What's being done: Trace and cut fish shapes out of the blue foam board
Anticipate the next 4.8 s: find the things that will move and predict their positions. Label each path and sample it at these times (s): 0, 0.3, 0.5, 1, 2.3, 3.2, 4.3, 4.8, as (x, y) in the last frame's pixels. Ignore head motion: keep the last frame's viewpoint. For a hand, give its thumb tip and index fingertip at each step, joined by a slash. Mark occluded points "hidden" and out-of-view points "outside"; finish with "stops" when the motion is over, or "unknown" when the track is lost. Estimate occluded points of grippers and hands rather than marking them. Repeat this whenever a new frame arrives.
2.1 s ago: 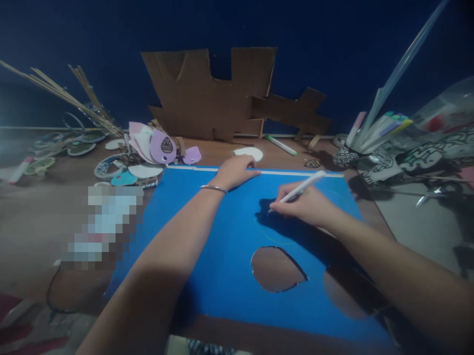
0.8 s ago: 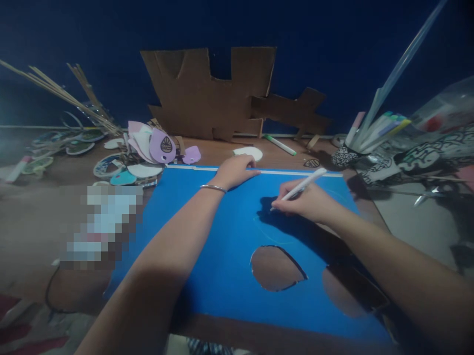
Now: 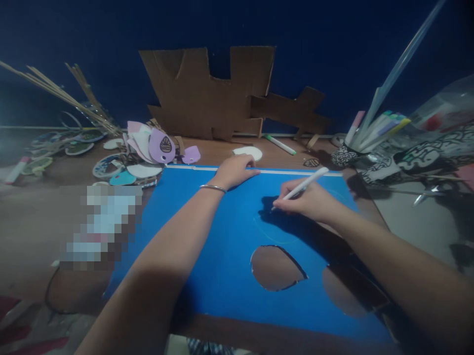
white craft knife: (301, 186) (302, 186) (302, 187) (304, 187) (309, 189) stops
right hand: (273, 203)/(282, 207) (274, 202)/(283, 207) (275, 202)/(284, 207) (275, 202)/(286, 207) (280, 201)/(292, 206) (281, 200)/(293, 205) stops

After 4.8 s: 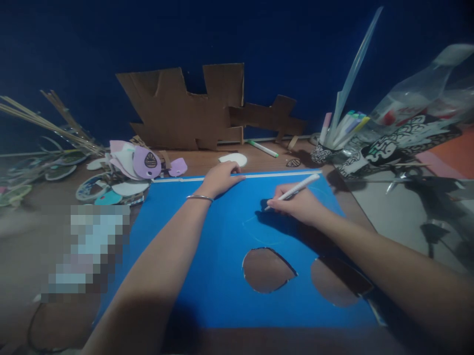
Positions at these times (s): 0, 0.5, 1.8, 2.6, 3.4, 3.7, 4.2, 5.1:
white craft knife: (293, 190) (294, 191) (299, 192) (301, 193) (305, 194) stops
right hand: (267, 200)/(279, 207) (268, 201)/(280, 207) (272, 200)/(286, 208) (275, 199)/(290, 208) stops

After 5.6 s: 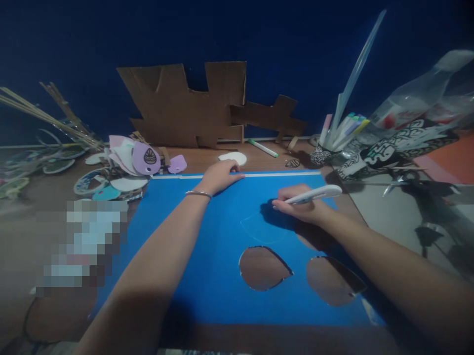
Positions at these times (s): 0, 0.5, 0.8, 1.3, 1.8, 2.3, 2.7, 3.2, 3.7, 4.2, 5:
white craft knife: (307, 195) (310, 196) (311, 197) (313, 200) (314, 203) (313, 203) (314, 204) (316, 206) (318, 207) (322, 210) (328, 216)
right hand: (272, 203)/(285, 211) (274, 202)/(289, 211) (275, 203)/(290, 211) (277, 203)/(295, 211) (277, 204)/(296, 215) (277, 205)/(297, 213) (277, 205)/(295, 215) (279, 205)/(294, 216) (282, 206)/(297, 217) (284, 207)/(300, 219) (288, 210)/(306, 223)

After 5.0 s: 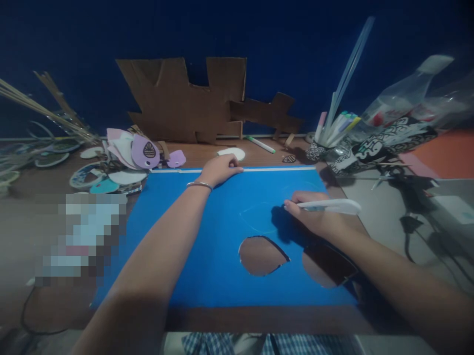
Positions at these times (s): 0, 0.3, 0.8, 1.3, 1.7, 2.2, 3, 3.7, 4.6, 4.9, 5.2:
white craft knife: (322, 205) (325, 208) (332, 216) (334, 224) (336, 231) (283, 223) (278, 232) (277, 237) (273, 238) stops

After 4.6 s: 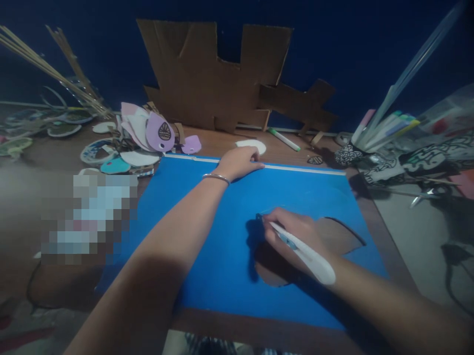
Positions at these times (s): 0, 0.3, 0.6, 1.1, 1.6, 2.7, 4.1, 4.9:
white craft knife: (299, 248) (300, 247) (298, 246) (301, 244) (302, 242) (304, 244) (321, 246) (313, 256)
right hand: (270, 225)/(266, 230) (270, 224)/(265, 229) (269, 224)/(266, 230) (268, 224)/(267, 230) (269, 223)/(267, 228) (271, 225)/(270, 231) (278, 225)/(278, 232) (273, 230)/(268, 234)

